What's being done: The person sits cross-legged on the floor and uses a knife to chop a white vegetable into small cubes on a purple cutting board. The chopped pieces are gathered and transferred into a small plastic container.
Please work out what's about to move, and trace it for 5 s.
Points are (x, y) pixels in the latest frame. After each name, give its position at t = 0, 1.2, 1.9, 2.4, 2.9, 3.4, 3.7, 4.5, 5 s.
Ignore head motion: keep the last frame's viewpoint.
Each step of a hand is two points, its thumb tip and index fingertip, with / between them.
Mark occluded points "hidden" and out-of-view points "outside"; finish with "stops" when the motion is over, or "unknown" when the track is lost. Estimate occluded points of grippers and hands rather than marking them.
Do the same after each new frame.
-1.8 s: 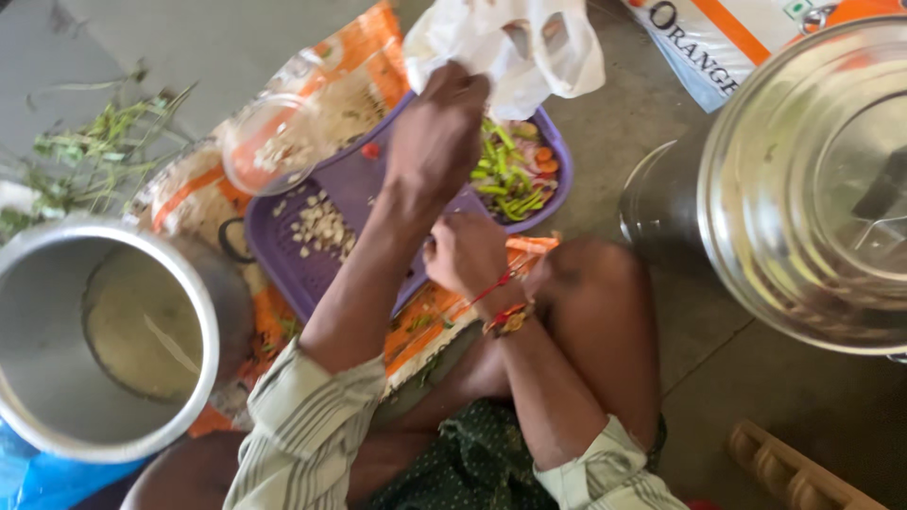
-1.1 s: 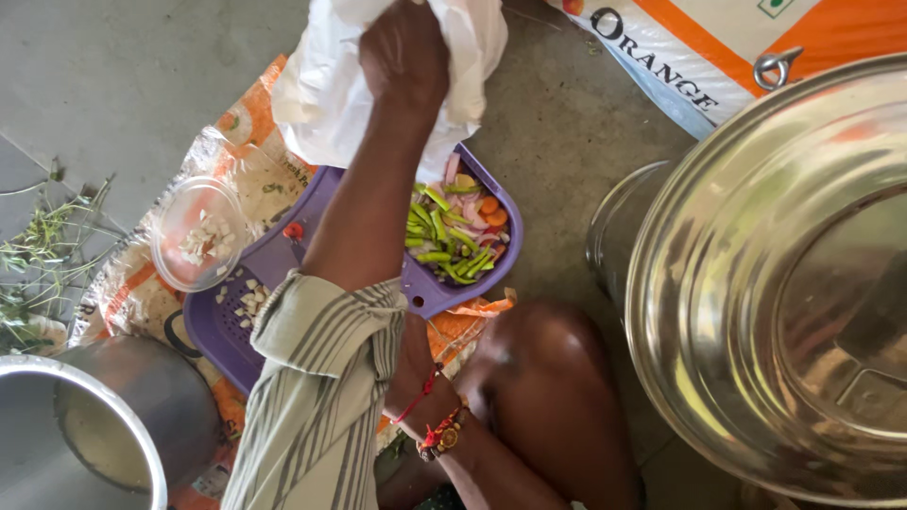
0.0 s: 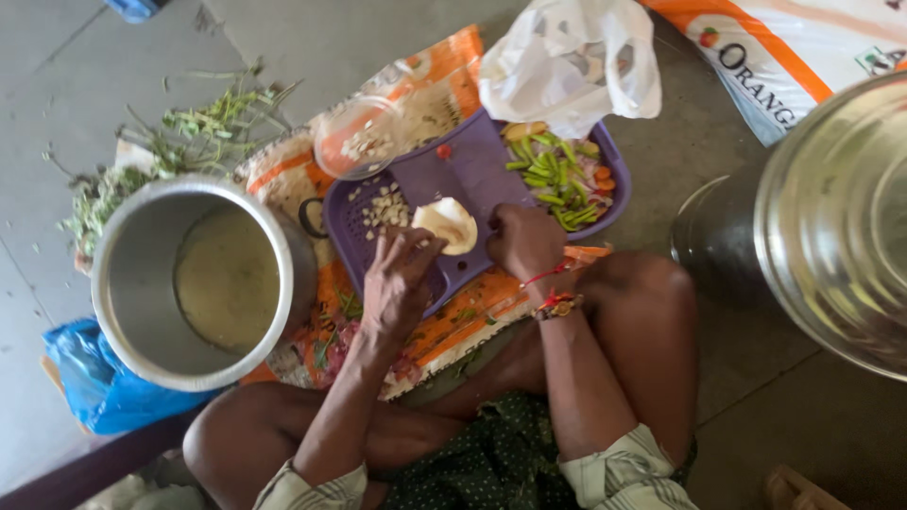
white vegetable slab: (445, 225) (410, 272) (415, 273) (414, 273) (400, 272) (542, 244) (551, 224) (463, 268) (455, 267)
curved white vegetable chunk: hidden hidden (472, 243) (478, 240) (500, 223) (622, 179) (594, 182) (557, 209) (557, 209)
left hand: (416, 262)/(439, 240) (421, 267)/(415, 252) (420, 269)/(425, 243) (420, 268)/(414, 253) (392, 271)/(392, 249) (533, 249)/(528, 222) (530, 210)/(534, 188) (448, 284)/(452, 262) (444, 255)/(446, 234)
right hand: (498, 234)/(494, 220) (432, 261)/(437, 255) (464, 251)/(455, 248) (473, 242)/(463, 237) (492, 218)/(483, 213) (623, 174)/(612, 168) (589, 178)/(584, 162) (488, 254)/(507, 246) (508, 240)/(513, 229)

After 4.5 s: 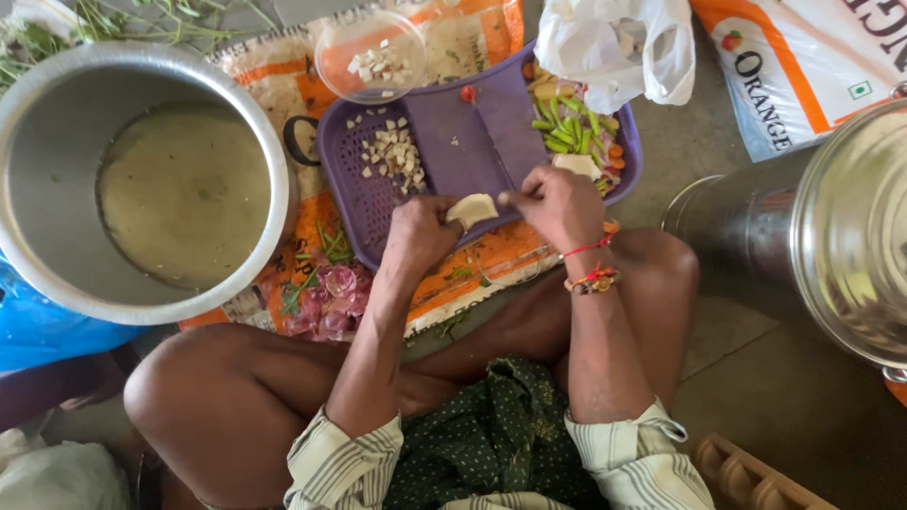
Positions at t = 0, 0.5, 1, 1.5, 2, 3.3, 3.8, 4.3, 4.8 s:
left hand: (455, 225)/(460, 203) (461, 193)/(468, 170) (477, 176)/(475, 152) (495, 178)/(482, 162) (500, 180)/(478, 157) (474, 180)/(466, 135) (471, 169)/(472, 126) (478, 168)/(474, 131) (476, 168)/(476, 134)
right hand: (501, 199)/(521, 195) (524, 189)/(530, 178) (521, 188)/(527, 179) (522, 187)/(525, 182) (513, 189)/(518, 186) (497, 198)/(502, 193) (513, 185)/(518, 184) (504, 192)/(509, 190) (507, 192)/(510, 192)

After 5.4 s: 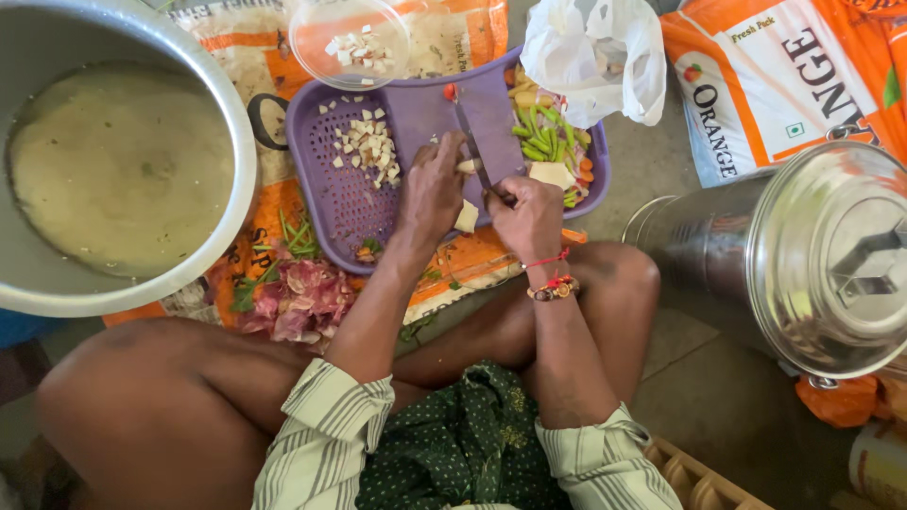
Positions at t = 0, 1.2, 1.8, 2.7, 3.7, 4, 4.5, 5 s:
left hand: (463, 171)/(464, 137) (460, 169)/(455, 136) (457, 169)/(463, 141) (461, 166)/(467, 129) (459, 163)/(453, 151) (458, 161)/(454, 152) (451, 151)/(452, 141) (455, 156)/(477, 122)
right hand: (489, 191)/(493, 193) (474, 193)/(479, 194) (473, 195)/(474, 196) (488, 188)/(497, 193) (480, 188)/(486, 192) (474, 191)/(478, 194) (469, 199)/(474, 198) (485, 185)/(490, 185)

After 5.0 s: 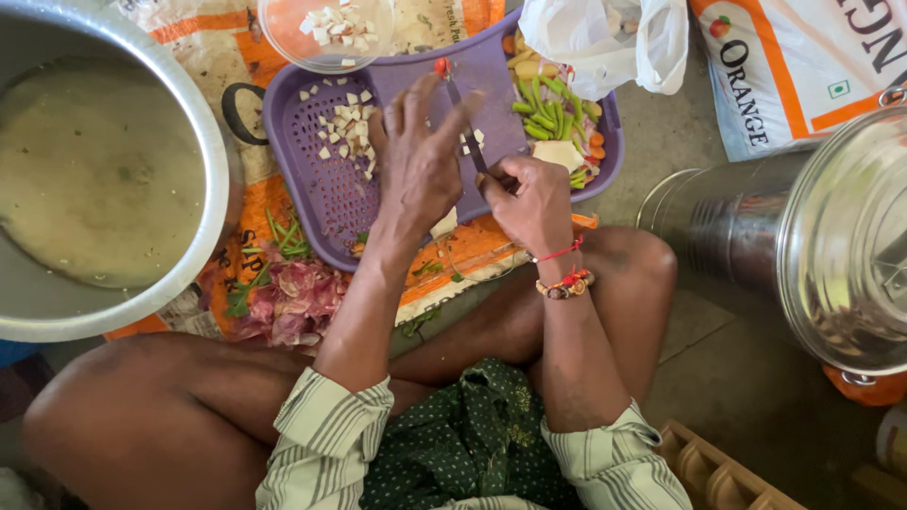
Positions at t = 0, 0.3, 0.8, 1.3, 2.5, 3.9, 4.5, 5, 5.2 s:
knife with red tip: (466, 127) (457, 126) (458, 126) (473, 122) (497, 127) (465, 137) (466, 131) (466, 141) (465, 141)
white vegetable slab: (445, 222) (445, 222) (445, 222) (445, 222) (445, 222) (458, 158) (454, 157) (461, 167) (458, 167)
bunch of white vegetable cubes: (473, 140) (475, 138) (467, 138) (469, 140) (424, 122) hidden hidden hidden hidden
left hand: (447, 148)/(468, 110) (455, 152)/(471, 144) (463, 168)/(478, 158) (443, 145)/(454, 124) (434, 152)/(442, 133) (458, 156)/(451, 157) (456, 159)/(444, 132) (460, 166)/(454, 129) (457, 164)/(452, 128)
right hand: (481, 178)/(486, 178) (470, 182)/(484, 187) (476, 180)/(477, 174) (489, 171)/(495, 173) (520, 159)/(527, 160) (480, 189)/(483, 191) (472, 191)/(485, 197) (469, 192)/(482, 196) (476, 203)/(482, 204)

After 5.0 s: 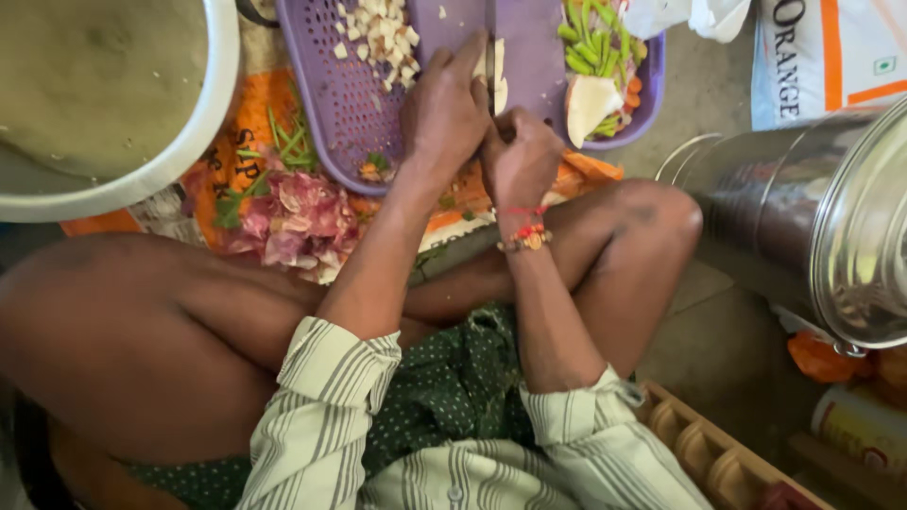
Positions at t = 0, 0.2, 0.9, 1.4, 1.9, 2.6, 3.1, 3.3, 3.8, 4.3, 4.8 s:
white vegetable slab: (490, 72) (489, 73) (468, 76) (475, 80) (478, 76) (477, 79) (474, 75) (475, 82) (473, 65) stops
left hand: (477, 80)/(478, 32) (473, 77)/(476, 32) (471, 83)/(465, 31) (474, 91)/(464, 55) (470, 81)/(477, 59) (464, 83)/(477, 53) (466, 84)/(475, 60) (463, 85)/(474, 52) (465, 75)/(475, 49) (478, 86)/(478, 53) (467, 74)/(465, 53)
right hand: (483, 111)/(496, 120) (490, 124)/(495, 128) (506, 116)/(515, 123) (511, 113)/(515, 123) (487, 121)/(500, 136) (479, 126)/(488, 135) (473, 124)/(480, 132) (478, 129)/(484, 137) (482, 121)/(486, 123) (488, 122)/(493, 129) (480, 116)/(486, 121)

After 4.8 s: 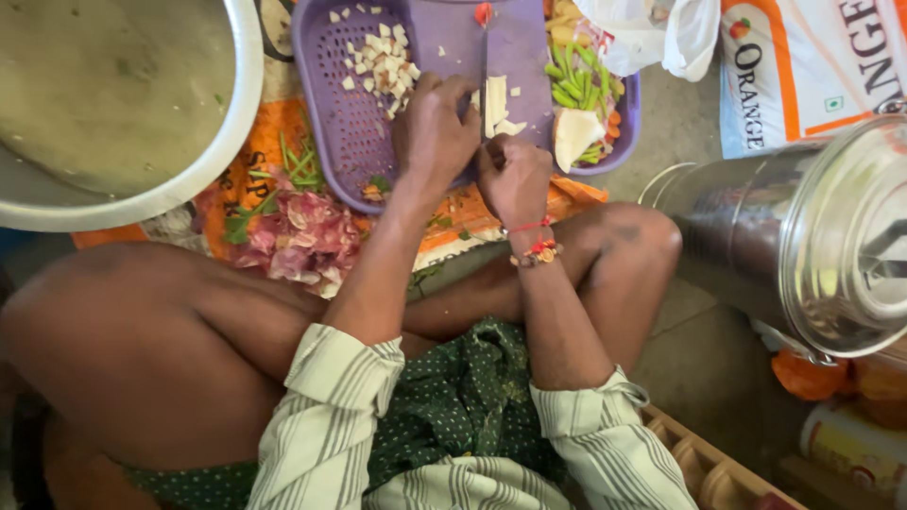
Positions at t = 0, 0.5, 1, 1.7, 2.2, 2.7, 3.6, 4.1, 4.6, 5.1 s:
knife with red tip: (483, 79) (513, 69) (507, 77) (488, 79) (471, 76) stops
white vegetable slab: (476, 102) (477, 104) (462, 97) (461, 102) (453, 104) (464, 110) (462, 112) (464, 115) stops
left hand: (469, 104)/(468, 85) (499, 127)/(475, 99) (446, 114)/(455, 82) (444, 111)/(454, 91) (435, 107)/(452, 92) (443, 112)/(456, 105) (445, 119)/(460, 103) (453, 122)/(465, 102) (445, 122)/(458, 104) (445, 120)/(463, 104)
right hand: (480, 142)/(486, 147) (531, 122)/(536, 142) (523, 135)/(529, 140) (483, 140)/(497, 153) (458, 145)/(469, 159) (474, 141)/(483, 152) (463, 141)/(470, 152) (471, 142)/(478, 152) (473, 143)/(479, 152) (466, 145)/(474, 155)

